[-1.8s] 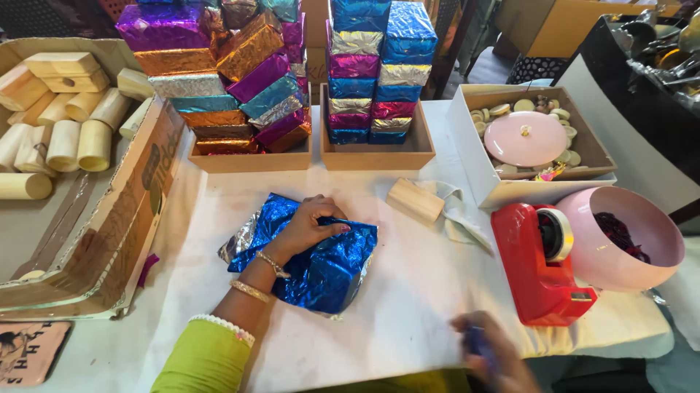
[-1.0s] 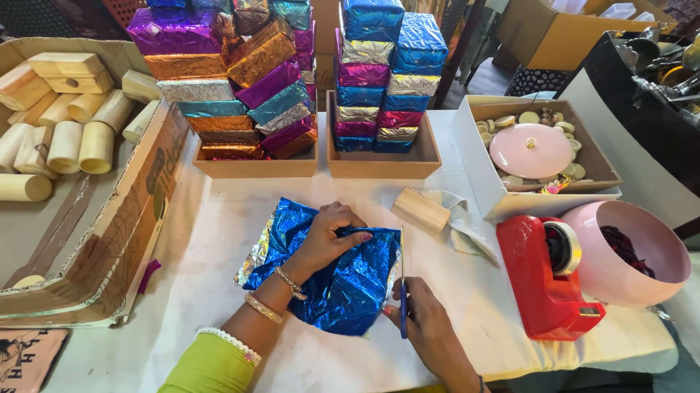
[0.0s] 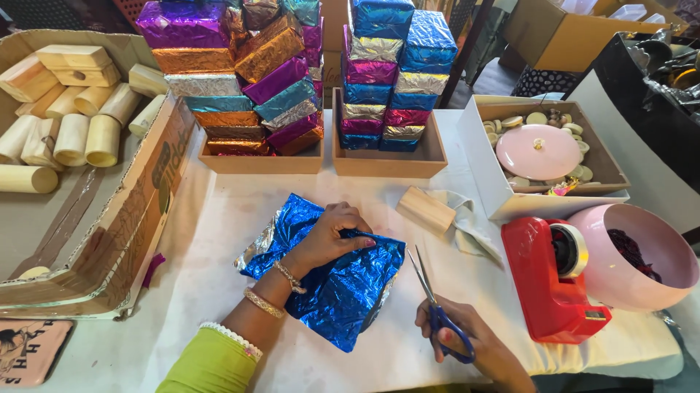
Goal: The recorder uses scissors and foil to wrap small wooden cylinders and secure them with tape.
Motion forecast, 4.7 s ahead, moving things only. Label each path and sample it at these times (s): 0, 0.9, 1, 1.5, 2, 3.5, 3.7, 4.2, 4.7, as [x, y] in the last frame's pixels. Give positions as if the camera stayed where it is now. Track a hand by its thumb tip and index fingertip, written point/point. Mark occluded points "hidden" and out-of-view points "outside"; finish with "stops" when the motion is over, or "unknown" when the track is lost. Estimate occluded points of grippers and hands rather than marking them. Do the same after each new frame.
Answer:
blue-handled scissors: [435, 309] [435, 316] [434, 316] [430, 324] [424, 320] [412, 311] stops
blue and silver foil sheet: [328, 273] [325, 281] [326, 282] [323, 285] [327, 290] [335, 305] [334, 304] [322, 296] [327, 300]
left hand: [373, 249]/[368, 241] [373, 269]/[371, 262] [373, 272]/[372, 263] [370, 278]/[370, 267] [378, 292]/[377, 281] [379, 292]/[410, 254] [380, 292]/[413, 253] [352, 266]/[373, 245] [367, 275]/[390, 236]
right hand: [445, 328]/[425, 327] [455, 340]/[422, 337] [450, 342]/[419, 337] [442, 354]/[420, 344] [430, 357]/[420, 349] [405, 339]/[413, 334] [403, 336]/[408, 330] [404, 332]/[411, 329] [409, 337]/[394, 326]

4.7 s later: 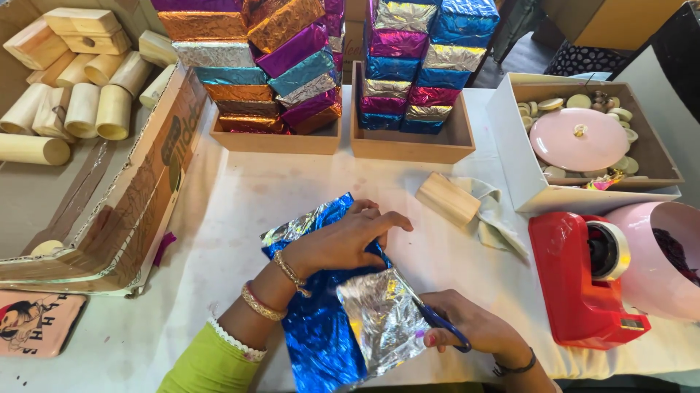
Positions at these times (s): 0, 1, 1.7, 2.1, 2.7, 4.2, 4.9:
blue and silver foil sheet: [339, 295] [349, 308] [343, 299] [335, 281] [338, 294] [350, 300] [349, 302]
left hand: [382, 270]/[410, 230] [393, 281]/[422, 250] [383, 265]/[406, 225] [389, 269]/[407, 222] [390, 275]/[416, 231] [388, 266]/[409, 197] [391, 269]/[414, 205]
right hand: [425, 341]/[408, 324] [417, 336]/[409, 318] [420, 339]/[424, 331] [438, 337]/[425, 334] [428, 340]/[425, 330] [417, 332]/[411, 323] [433, 325]/[417, 324]

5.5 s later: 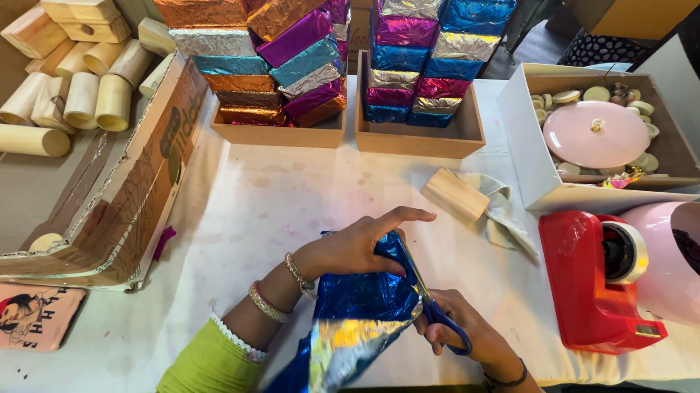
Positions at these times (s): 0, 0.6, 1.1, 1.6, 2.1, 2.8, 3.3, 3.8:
blue-handled scissors: [428, 300] [433, 300] [457, 275] [509, 279] [491, 281] [455, 252] stops
blue and silver foil sheet: [359, 303] [357, 308] [357, 297] [361, 276] [337, 281] [360, 232] [363, 203] [342, 210]
blue and silver foil offcut: hidden hidden hidden hidden [310, 232] [319, 201] [210, 236] outside
left hand: [403, 277]/[434, 216] [399, 285]/[437, 218] [400, 275]/[429, 210] [365, 203]/[360, 188] [380, 225]/[383, 204] [356, 197]/[366, 168] [219, 249]/[218, 219] outside
right hand: [438, 333]/[425, 329] [445, 332]/[425, 319] [436, 299]/[449, 272] [485, 300]/[514, 267] [496, 308]/[501, 268] [386, 232]/[378, 192] [390, 208]/[381, 188] [378, 213]/[370, 188]

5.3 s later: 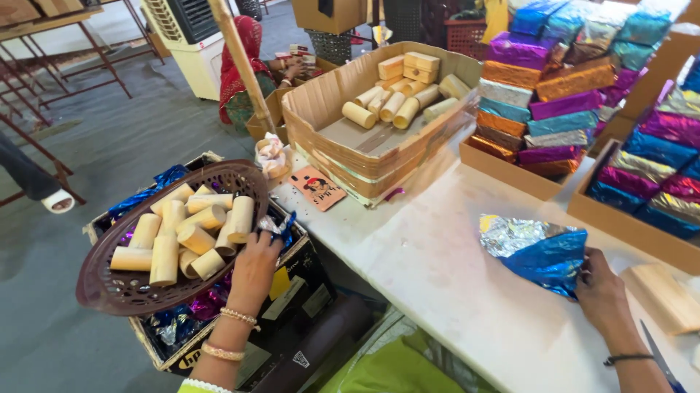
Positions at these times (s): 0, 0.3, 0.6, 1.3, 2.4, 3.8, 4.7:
blue and silver foil sheet: [538, 253] [559, 254] [570, 255] [564, 257] [542, 262] [563, 269] [555, 288]
blue and silver foil offcut: [278, 230] [275, 226] [269, 234] [267, 220] [302, 229] hidden hidden
rectangular wooden block: [664, 298] [664, 298] [664, 298] [664, 298] [664, 298] [664, 298] [635, 296]
left hand: [269, 253]/[273, 246] [281, 254]/[281, 242] [295, 243]/[285, 270] [300, 249]/[285, 240] [492, 262]/[501, 226] [568, 301]/[561, 293] [531, 338]/[567, 329]
right hand: [577, 275]/[580, 251] [584, 278]/[594, 261] [590, 275]/[596, 261] [595, 287]/[588, 262] [586, 293]/[583, 269] [616, 301]/[598, 282] [617, 313]/[643, 282]

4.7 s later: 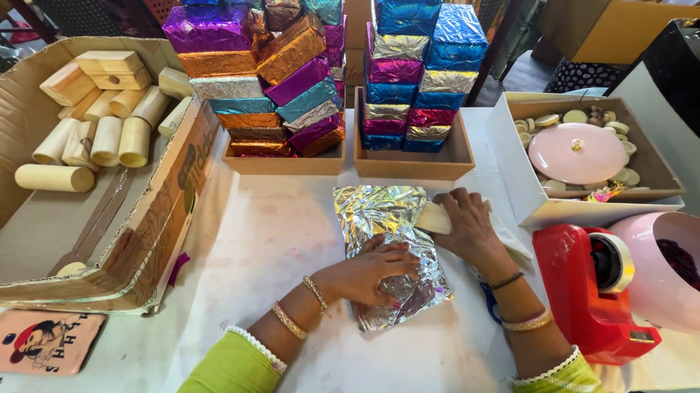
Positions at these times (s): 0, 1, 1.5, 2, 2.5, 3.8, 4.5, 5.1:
blue and silver foil sheet: [389, 249] [380, 264] [385, 280] [387, 292] [385, 270] [379, 247] stops
rectangular wooden block: [440, 218] [452, 206] [390, 241] [365, 272] [432, 200] [381, 233] [375, 229] [374, 237]
left hand: [396, 308]/[415, 280] [381, 300]/[399, 283] [390, 300]/[409, 280] [393, 291]/[405, 284] [390, 277]/[400, 267] [350, 210]/[335, 183] [355, 210]/[356, 206] [343, 215]/[351, 215]
right hand: [436, 237]/[439, 202] [442, 210]/[454, 181] [389, 243]/[387, 221] [369, 281]/[358, 255] [432, 196]/[435, 179] [385, 254]/[386, 212] [382, 248]/[385, 210] [390, 235]/[410, 196]

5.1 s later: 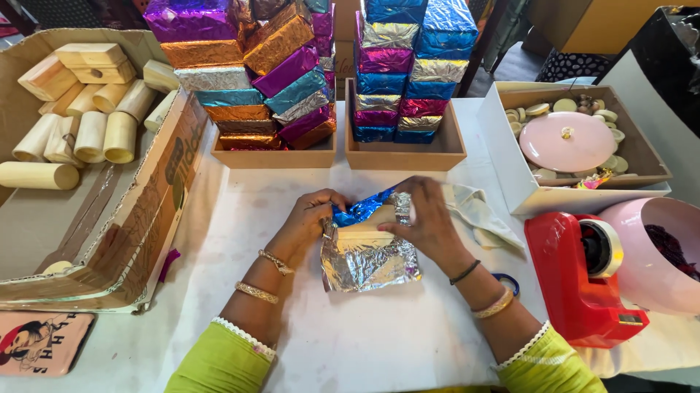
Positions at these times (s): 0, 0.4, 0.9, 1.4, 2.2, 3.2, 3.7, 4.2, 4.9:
blue and silver foil sheet: [369, 246] [371, 246] [372, 247] [373, 247] [378, 243] [374, 242] [369, 238] [367, 222] [362, 217]
rectangular wooden block: [365, 230] [368, 229] [373, 229] [375, 228] [378, 224] [377, 224] [377, 224] [367, 222] [362, 219]
left hand: [333, 210]/[342, 209] [331, 217]/[344, 213] [359, 242]/[364, 221] [359, 246]/[366, 219] [359, 245]/[365, 221] [352, 236]/[353, 221] [349, 239]/[352, 223] [352, 239]/[352, 225] [336, 211]/[325, 198]
right hand: [381, 228]/[400, 188] [389, 240]/[394, 233] [391, 243]/[382, 221] [397, 237]/[404, 235] [396, 238]/[394, 226] [398, 243]/[399, 229] [388, 266]/[391, 257] [383, 202]/[392, 199] [382, 199]/[390, 194]

